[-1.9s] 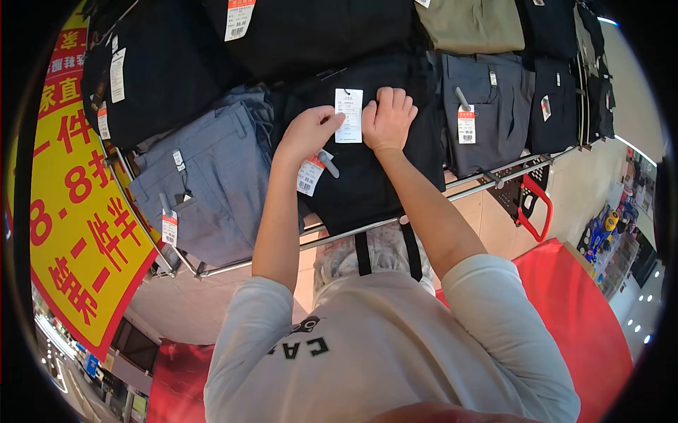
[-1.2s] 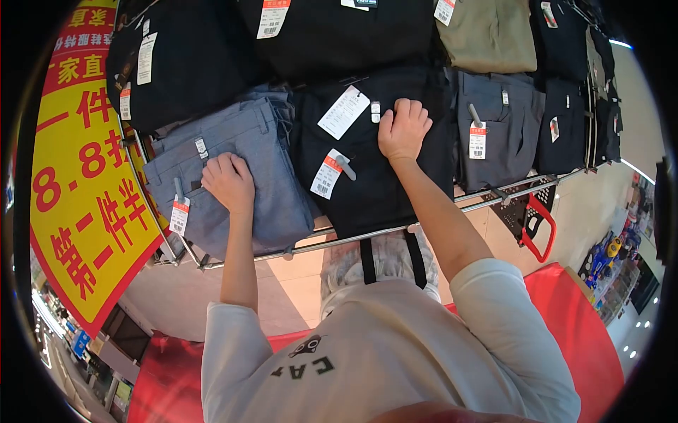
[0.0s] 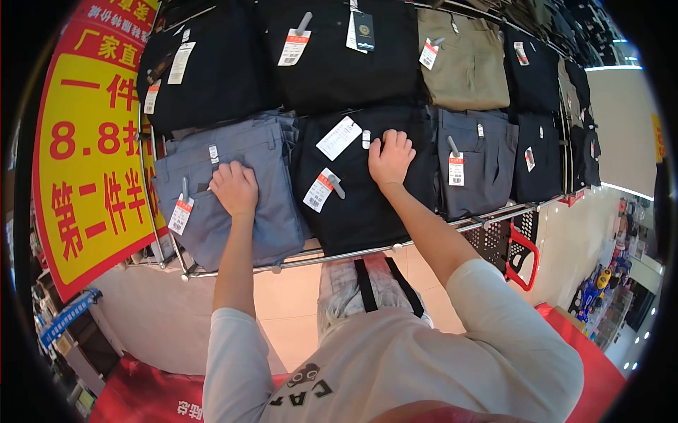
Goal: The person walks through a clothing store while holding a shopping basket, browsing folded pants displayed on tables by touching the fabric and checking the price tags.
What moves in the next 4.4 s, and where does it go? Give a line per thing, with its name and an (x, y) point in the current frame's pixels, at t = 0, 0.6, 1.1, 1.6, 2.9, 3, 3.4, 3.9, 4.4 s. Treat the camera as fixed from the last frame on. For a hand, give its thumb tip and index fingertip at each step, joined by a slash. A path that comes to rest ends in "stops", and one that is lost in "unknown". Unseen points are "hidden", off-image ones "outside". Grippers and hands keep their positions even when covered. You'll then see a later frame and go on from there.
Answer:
black shopping basket with red handle: (504, 243) (504, 243) (504, 243) (504, 243) (504, 243) (504, 243) (538, 238) (547, 238) (553, 234)
left hand: (244, 168)/(239, 171) (243, 169)/(236, 171) (242, 169)/(236, 171) (243, 169)/(236, 171) (460, 195)/(449, 193) (464, 185)/(448, 186) (463, 178)/(456, 182) (465, 194)/(459, 202) (489, 209)/(481, 211)
right hand: (376, 142)/(384, 140) (292, 70)/(274, 34) (310, 66)/(291, 51) (392, 233)/(393, 222) (509, 269)/(502, 269) (528, 270)/(526, 269) (526, 275)/(532, 277) (536, 269)/(534, 270) (546, 262)/(545, 262)

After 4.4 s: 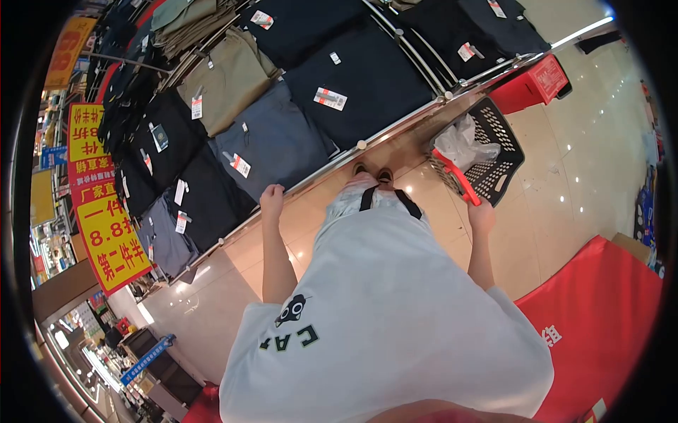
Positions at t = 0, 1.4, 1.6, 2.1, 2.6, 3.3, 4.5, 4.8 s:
black shopping basket with red handle: (477, 154) (480, 141) (480, 141) (480, 141) (480, 141) (480, 141) (496, 165) (514, 167)
left hand: (278, 184)/(281, 187) (295, 132)/(302, 135) (318, 113)/(319, 120) (306, 109)/(310, 113) (223, 106)/(235, 117) (231, 124)/(238, 124) (352, 161)/(358, 168) (386, 167)/(390, 173)
right hand: (471, 200)/(475, 201) (379, 86)/(393, 72) (382, 92)/(405, 78) (395, 80)/(404, 81) (316, 21)/(330, 33) (346, 42)/(347, 48) (461, 160)/(464, 172) (486, 150)/(485, 156)

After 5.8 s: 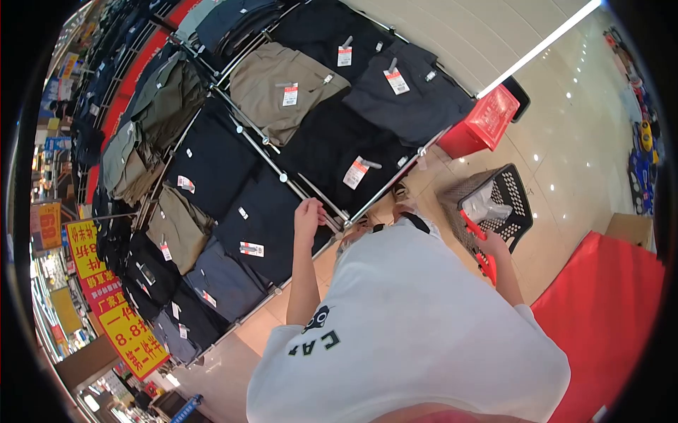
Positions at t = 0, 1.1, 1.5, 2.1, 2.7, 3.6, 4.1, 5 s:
black shopping basket with red handle: (487, 209) (489, 192) (489, 192) (489, 192) (489, 192) (489, 192) (511, 217) (563, 192)
left hand: (315, 200)/(321, 205) (369, 197)/(368, 199) (373, 210)/(369, 204) (345, 209)/(347, 206) (343, 207)/(349, 206) (342, 206)/(349, 208) (364, 203)/(353, 212) (502, 184)/(492, 182)
right hand: (476, 236)/(486, 237) (372, 165)/(377, 158) (371, 171)/(377, 166) (342, 178)/(364, 153) (352, 188)/(360, 155) (415, 200)/(426, 181) (488, 248)/(515, 242) (536, 220)/(536, 222)

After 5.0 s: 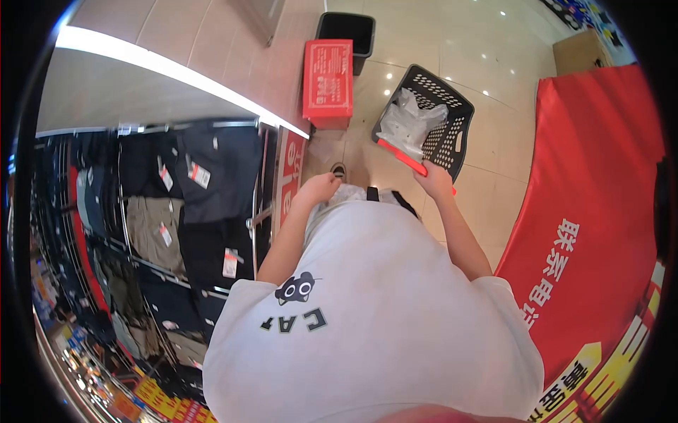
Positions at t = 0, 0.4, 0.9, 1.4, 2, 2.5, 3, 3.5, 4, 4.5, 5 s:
black shopping basket with red handle: (424, 122) (452, 92) (480, 59) (481, 24) outside outside outside outside outside outside outside
left hand: (339, 181)/(333, 183) (332, 142)/(334, 150) (360, 172)/(356, 171) (418, 40)/(414, 46) (479, 18)/(473, 18) outside outside outside outside outside outside
right hand: (415, 173)/(422, 171) (438, 138)/(441, 138) (461, 96)/(463, 100) (476, 64)/(478, 66) (485, 14)/(485, 15) outside outside outside outside outside outside

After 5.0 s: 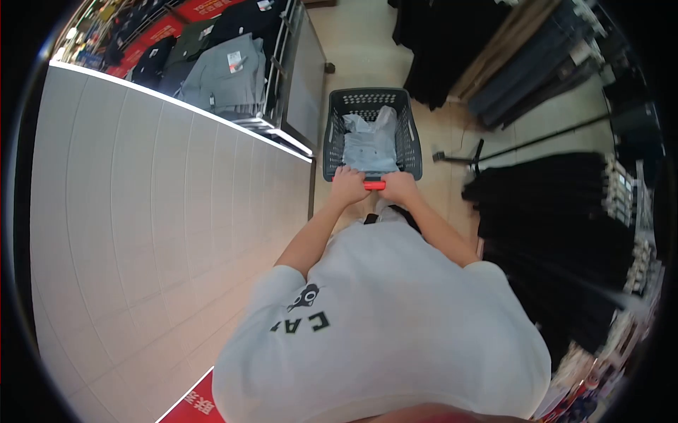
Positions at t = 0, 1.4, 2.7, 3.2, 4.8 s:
black shopping basket with red handle: (372, 134) outside outside outside (181, 20)
left hand: (369, 188)/(362, 179) (316, 73)/(319, 78) (344, 19)/(346, 27) (325, 3)/(333, 5) (182, 38)/(185, 32)
right hand: (378, 187)/(385, 184) (380, 5)/(383, 4) outside outside (201, 2)/(201, 1)

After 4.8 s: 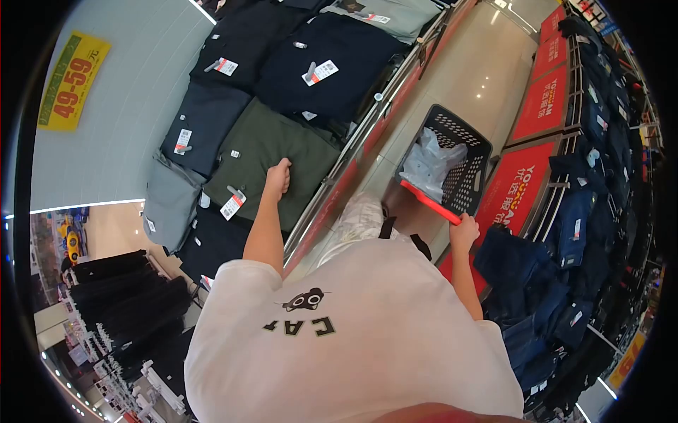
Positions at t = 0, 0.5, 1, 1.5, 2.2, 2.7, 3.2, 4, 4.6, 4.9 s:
black shopping basket with red handle: (445, 162) (457, 126) (465, 97) (471, 69) (474, 57) (475, 46) (481, 38) stops
left hand: (289, 161)/(280, 174) (288, 160)/(280, 173) (327, 65)/(328, 77) (357, 38)/(359, 44) (356, 39)/(359, 43) stops
right hand: (453, 219)/(460, 220) (480, 170)/(487, 171) (495, 129)/(500, 131) (503, 86)/(507, 88) (502, 65)/(507, 67) (480, 42)/(483, 38) outside outside stops

